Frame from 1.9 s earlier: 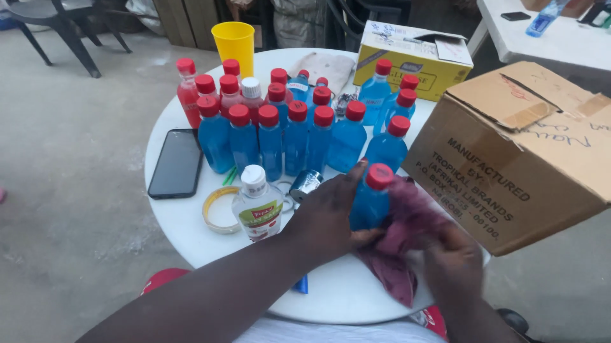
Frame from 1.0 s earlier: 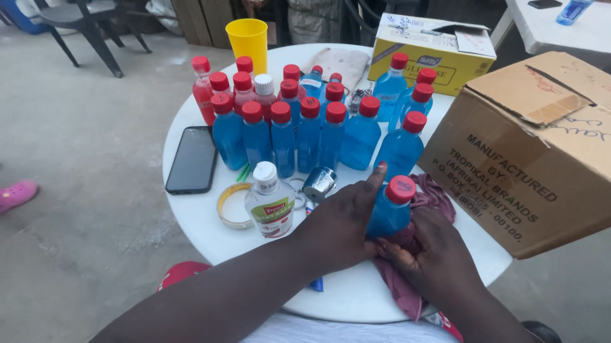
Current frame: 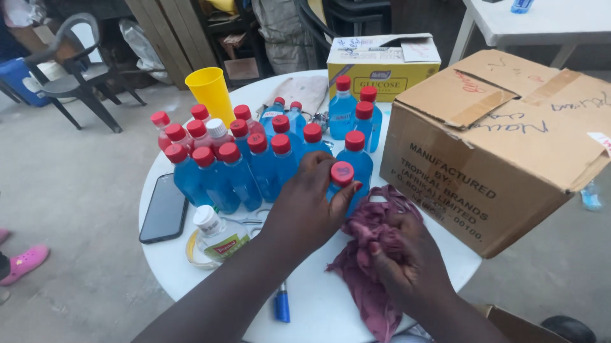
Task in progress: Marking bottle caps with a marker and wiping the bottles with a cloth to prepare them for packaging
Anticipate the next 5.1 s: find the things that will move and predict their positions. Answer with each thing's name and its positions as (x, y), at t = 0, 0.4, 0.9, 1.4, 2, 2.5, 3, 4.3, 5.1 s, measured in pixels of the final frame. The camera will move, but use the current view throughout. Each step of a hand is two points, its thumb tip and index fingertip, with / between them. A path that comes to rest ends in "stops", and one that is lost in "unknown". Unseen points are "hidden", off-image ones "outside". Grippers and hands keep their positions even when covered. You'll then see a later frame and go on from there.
blue bottle with marked red cap: (342, 189) (330, 178) (321, 185) stops
purple cloth: (374, 252) (382, 240) (384, 236) (363, 245) (375, 259) (380, 256) (379, 265) (379, 255) (377, 260)
clear labelled bottle with white cap: (220, 238) (220, 238) (220, 238) (220, 238) (220, 238) (220, 238) (223, 248) (140, 144) (144, 145)
left hand: (356, 185)/(342, 177) (342, 178)/(323, 145) (389, 263)/(368, 213) (321, 210)/(336, 203) (366, 280)/(366, 263) (327, 327)/(350, 328) (243, 261)/(207, 216) (150, 144)/(125, 128) (125, 149)/(89, 136)
right hand: (373, 245)/(360, 228) (414, 218)/(410, 189) (407, 243)/(394, 200) (384, 244)/(379, 229) (391, 244)/(394, 235) (399, 229)/(406, 231) (405, 236)/(409, 236) (400, 236)/(406, 238) (397, 238)/(403, 241)

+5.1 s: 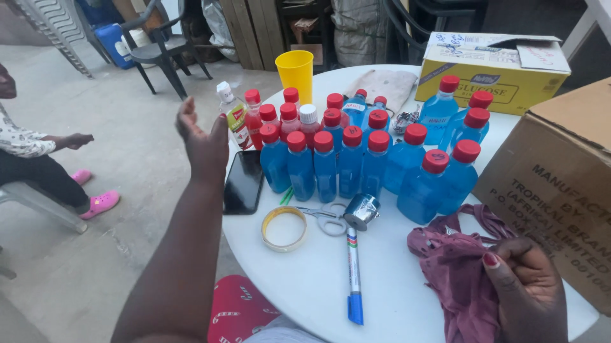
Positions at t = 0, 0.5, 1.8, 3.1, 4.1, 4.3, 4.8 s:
blue bottle with plain red cap: (300, 169) (302, 173) (436, 260) (427, 252) (411, 249) (405, 245) (401, 242)
purple cloth: (460, 276) (461, 278) (476, 266) (471, 282) (461, 284) (456, 290) (452, 281)
left hand: (220, 117)/(191, 100) (294, 160)/(300, 134) (431, 264)/(438, 223) (429, 294)/(426, 202) (413, 300)/(407, 211) (418, 299)/(398, 214) (411, 293)/(395, 207)
right hand: (489, 257)/(498, 263) (490, 250)/(498, 256) (459, 281)/(479, 264) (423, 287)/(421, 260) (472, 265)/(458, 249) (456, 275)/(456, 299) (465, 306)/(457, 295)

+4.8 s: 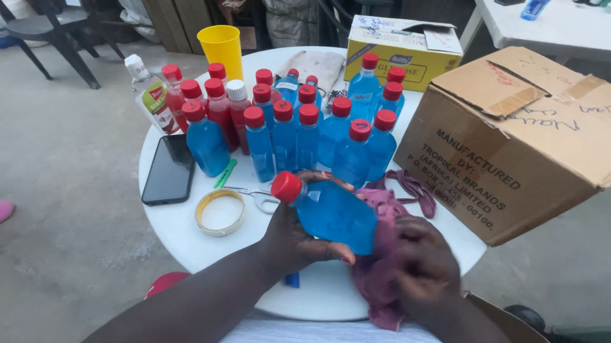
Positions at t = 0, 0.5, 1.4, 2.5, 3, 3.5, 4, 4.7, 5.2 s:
blue bottle with plain red cap: (332, 214) (341, 220) (343, 257) (237, 150) stops
purple cloth: (384, 248) (385, 248) (403, 236) (396, 234) (398, 240) (392, 229) (399, 237) stops
left hand: (345, 262)/(326, 182) (351, 269)/(338, 189) (359, 304)/(354, 225) (259, 176)/(227, 123) (234, 163)/(215, 136) (93, 90)/(70, 84) (189, 130)/(161, 109) (343, 148)/(339, 119) (359, 176)/(368, 146)
right hand: (395, 268)/(388, 259) (389, 256)/(378, 247) (424, 218)/(418, 216) (397, 228)/(395, 222) (396, 225)/(398, 220) (376, 203)/(377, 209) (417, 199)/(418, 195) (406, 129)/(408, 121) (391, 136)/(393, 113)

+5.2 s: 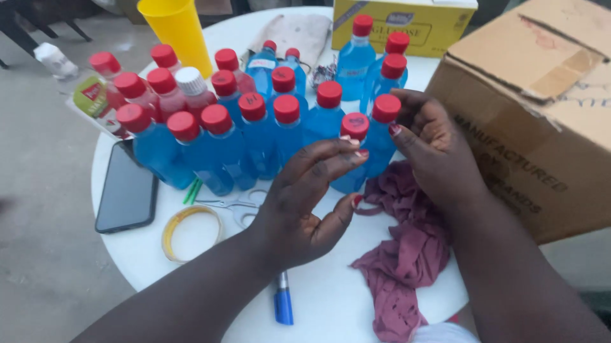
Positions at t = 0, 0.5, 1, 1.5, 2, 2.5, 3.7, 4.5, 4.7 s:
purple cloth: (406, 248) (406, 248) (406, 248) (406, 248) (406, 248) (419, 236) (409, 223) (378, 244) (383, 247)
brown cardboard box: (530, 114) (530, 114) (530, 114) (530, 114) (530, 114) (530, 114) (530, 114) (530, 114) (544, 122)
left hand: (354, 195)/(362, 157) (351, 177)/(362, 137) (348, 177)/(352, 153) (338, 165)/(345, 144) (356, 181)/(361, 139) (390, 261)/(392, 256) (368, 222)/(373, 223) (362, 220)/(369, 196) (378, 251)/(396, 228)
right hand: (391, 127)/(391, 96) (374, 159)/(378, 132) (380, 159)/(380, 128) (385, 164)/(380, 137) (414, 177)/(407, 157) (448, 205)/(448, 199) (480, 205)/(489, 204) (459, 253)/(470, 229) (591, 139)/outside

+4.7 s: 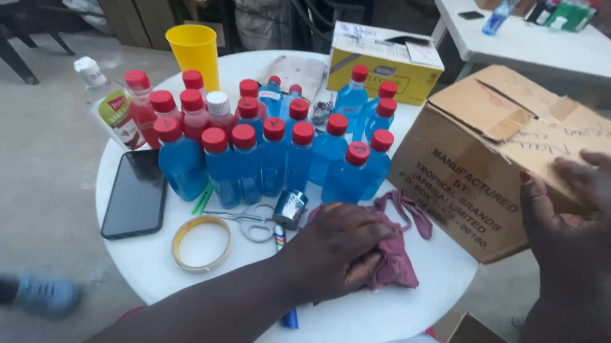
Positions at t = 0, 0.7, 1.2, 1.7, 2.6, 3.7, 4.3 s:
brown cardboard box: (501, 157) (509, 140) (523, 138) (495, 127) (484, 118) (490, 110) (490, 110)
silver marker pen: (280, 239) (280, 239) (280, 239) (280, 239) (280, 239) (402, 268) (468, 244)
blue marker cap: (289, 318) (289, 318) (289, 318) (289, 318) (289, 318) hidden (389, 266)
left hand: (378, 254)/(395, 233) (375, 265)/(391, 251) (374, 265)/(389, 250) (377, 266)/(390, 253) (378, 286)/(393, 267) (402, 308)/(409, 322) (397, 268)/(378, 280)
right hand: (533, 173)/(564, 162) (610, 159)/(603, 146) outside/(609, 131) (598, 129)/(578, 106) (480, 128)/(530, 114) (414, 277)/(392, 267) (468, 236)/(443, 241)

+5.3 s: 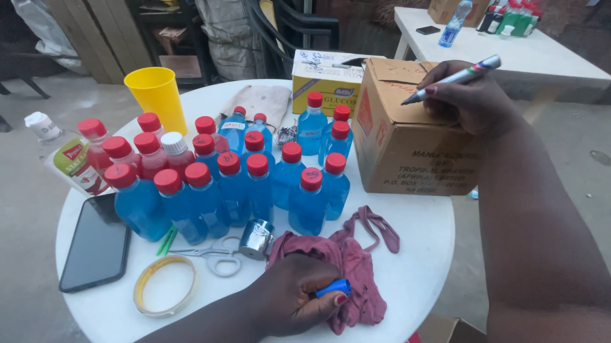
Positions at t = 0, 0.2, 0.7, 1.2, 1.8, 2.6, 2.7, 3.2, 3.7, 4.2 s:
silver marker pen: (452, 80) (451, 84) (448, 88) (443, 87) (440, 93) (445, 91) (445, 91) (446, 89) (447, 85) (448, 84)
right hand: (426, 91)/(425, 89) (423, 90)/(423, 90) (417, 97)/(421, 96) (416, 105)/(414, 95) (412, 100)/(415, 99) (414, 98)/(423, 99) (414, 97)/(422, 99) (415, 94)/(425, 99) (414, 90)/(422, 93) (417, 88)/(421, 90)

